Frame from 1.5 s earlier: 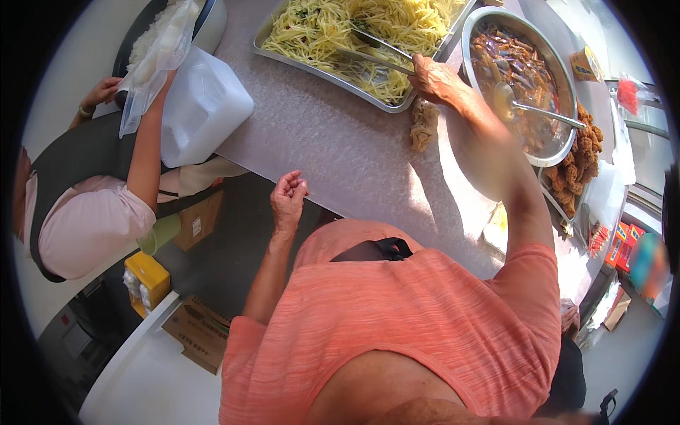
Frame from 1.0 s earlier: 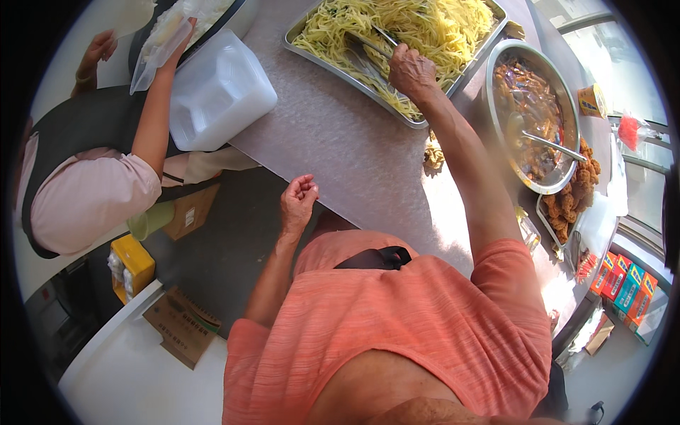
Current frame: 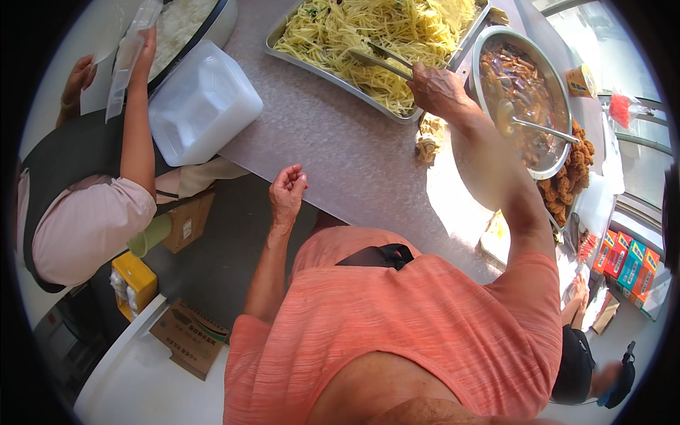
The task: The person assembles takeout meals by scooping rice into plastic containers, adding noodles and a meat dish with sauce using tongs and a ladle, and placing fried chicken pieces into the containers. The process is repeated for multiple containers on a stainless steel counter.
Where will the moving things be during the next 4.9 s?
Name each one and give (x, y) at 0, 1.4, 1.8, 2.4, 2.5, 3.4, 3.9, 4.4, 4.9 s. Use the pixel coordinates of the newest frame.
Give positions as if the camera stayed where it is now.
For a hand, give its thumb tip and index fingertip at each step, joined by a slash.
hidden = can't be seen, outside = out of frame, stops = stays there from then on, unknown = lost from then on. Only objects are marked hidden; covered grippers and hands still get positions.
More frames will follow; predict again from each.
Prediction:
metal tongs: (387, 60) (411, 75) (422, 52) (391, 67) (385, 61) (400, 76) (405, 91) (391, 147) (392, 147)
clear compartment container with rice: (130, 55) (130, 55) (130, 55) (335, 165) (336, 165) (332, 151) stops
left hand: (302, 177)/(299, 168) (279, 178)/(276, 172) (261, 180)/(261, 177) (293, 178)/(292, 174) (294, 176)/(292, 172) (295, 169)/(294, 167) (295, 167)/(294, 165) (295, 172)/(293, 171) (293, 171)/(285, 166)
right hand: (417, 82)/(425, 79) (443, 90)/(446, 77) (440, 80)/(455, 78) (410, 96)/(426, 86) (402, 87)/(417, 80) (419, 103)/(422, 97) (422, 128)/(426, 122) (410, 172)/(416, 162) (423, 171)/(428, 167)

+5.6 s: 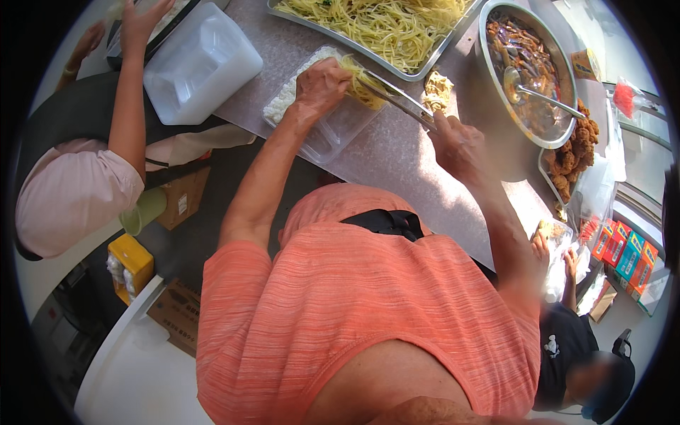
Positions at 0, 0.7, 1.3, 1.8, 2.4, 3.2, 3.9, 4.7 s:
metal tongs: (399, 100) (407, 73) (417, 40) (406, 55) (418, 48) (385, 89) (380, 68) (403, 53)
left hand: (347, 80)/(349, 75) (346, 58)/(341, 55) (324, 75)/(318, 75) (318, 86)/(313, 88) (313, 89)/(309, 91) (312, 75)/(308, 69) (307, 74)/(306, 74) (346, 74)/(345, 69)
right hand: (430, 135)/(439, 124) (429, 113)/(442, 99) (432, 70)/(434, 69) (428, 83)/(439, 77) (437, 82)/(438, 74) (419, 120)/(425, 106) (408, 102)/(415, 92) (418, 87)/(432, 82)

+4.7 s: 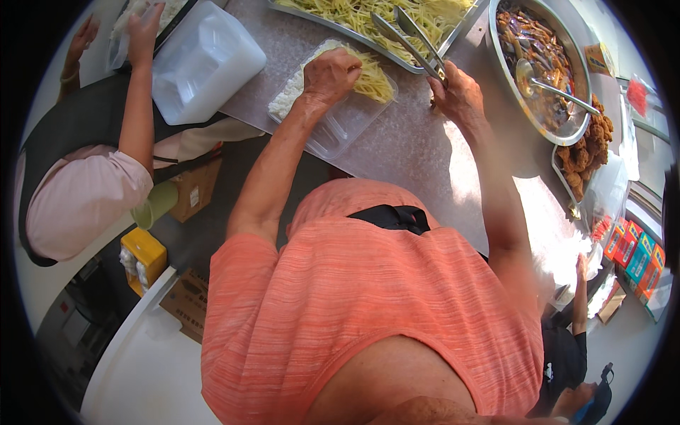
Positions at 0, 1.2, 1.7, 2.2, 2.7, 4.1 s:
clear compartment container with rice: (335, 100) (353, 123) (398, 144) (457, 169) (472, 171) (469, 169)
metal ladle: (548, 89) (548, 89) (548, 89) (548, 89) (548, 89) (535, 81)
left hand: (356, 68)/(355, 63) (314, 108)/(317, 97) (354, 136)/(354, 124) (417, 176)/(413, 165) (372, 94)/(369, 85) (424, 124)/(423, 119)
right hand: (430, 81)/(445, 76) (394, 88)/(382, 77) (443, 126)/(432, 106) (505, 145)/(503, 127) (505, 147)/(506, 130) (583, 107)/(580, 95)

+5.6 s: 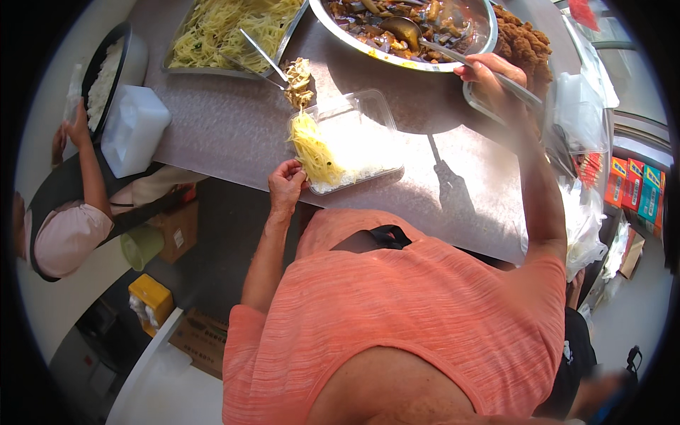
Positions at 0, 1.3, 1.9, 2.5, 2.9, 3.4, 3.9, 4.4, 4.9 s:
clear compartment container with rice: (346, 141) (343, 128) (340, 135) (337, 135) (336, 134) (338, 134) (351, 147) (442, 162) (467, 163)
metal ladle: (452, 56) (452, 103) (401, 131) (391, 133) (387, 123) (415, 129) (451, 62) (436, 38) (436, 38)
left hand: (304, 170)/(302, 162) (309, 161)/(305, 156) (307, 167)/(305, 163) (306, 167)/(304, 162) (306, 167)/(303, 162) (307, 168)/(296, 151) (308, 168)/(303, 146) (406, 148)/(415, 131) (370, 152)/(371, 134)
right hand: (477, 64)/(467, 61) (498, 123)/(485, 116) (410, 168)/(408, 152) (404, 165)/(400, 150) (402, 156)/(397, 141) (428, 164)/(426, 153) (461, 63)/(456, 55) (474, 97)/(481, 88) (415, 121)/(420, 106)

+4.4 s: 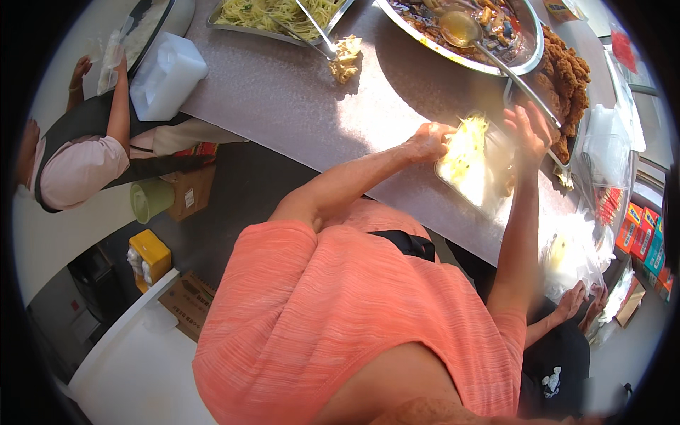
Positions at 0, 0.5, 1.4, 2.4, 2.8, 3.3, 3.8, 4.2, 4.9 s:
metal tongs: (303, 30) (303, 30) (303, 30) (303, 30) (303, 30) (296, 16) outside outside outside
clear compartment container with rice: (478, 165) (502, 166) stops
fried chicken piece: hidden hidden (535, 119) (508, 158) (505, 152) stops
left hand: (445, 146)/(455, 131) (410, 141)/(413, 125) (316, 90)/(310, 78) (317, 92)/(314, 80) (327, 95)/(322, 83) (243, 107)/(242, 98) (250, 97)/(250, 88) (250, 98)/(249, 89) (243, 103)/(244, 95)
right hand: (518, 109)/(525, 103) (462, 118)/(468, 106) (530, 126)/(542, 119) (512, 167)/(518, 162) (435, 106)/(442, 95) (331, 44)/(342, 33) (326, 4)/outside (329, 19)/(345, 14) (327, 15)/(340, 19)

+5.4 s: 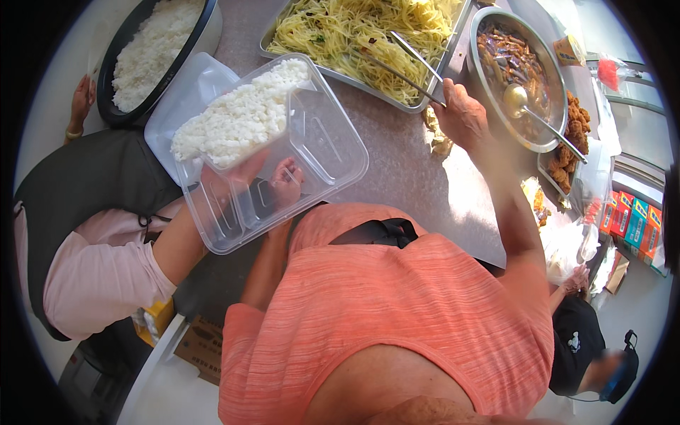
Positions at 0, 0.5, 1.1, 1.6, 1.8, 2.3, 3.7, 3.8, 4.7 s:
metal tongs: (412, 72) (399, 53) (409, 57) (411, 62) (412, 70) (390, 125) (384, 141) (391, 135) (454, 108)
clear compartment container with rice: (270, 151) (270, 151) (338, 146) (340, 135) (339, 137) (336, 141) stops
left hand: (299, 168)/(299, 157) (277, 184)/(276, 178) (296, 170)/(296, 170) (300, 163)/(299, 163) (299, 163)/(299, 162) (297, 165)/(297, 165) (285, 161)/(273, 154) (306, 156)/(295, 145) (381, 130)/(379, 128)
right hand: (432, 104)/(445, 88) (415, 76)/(424, 72) (424, 85)/(426, 95) (427, 94)/(425, 87) (429, 103)/(425, 95) (416, 156)/(420, 137) (406, 173)/(412, 151) (409, 173)/(414, 153) (458, 150)/(460, 134)

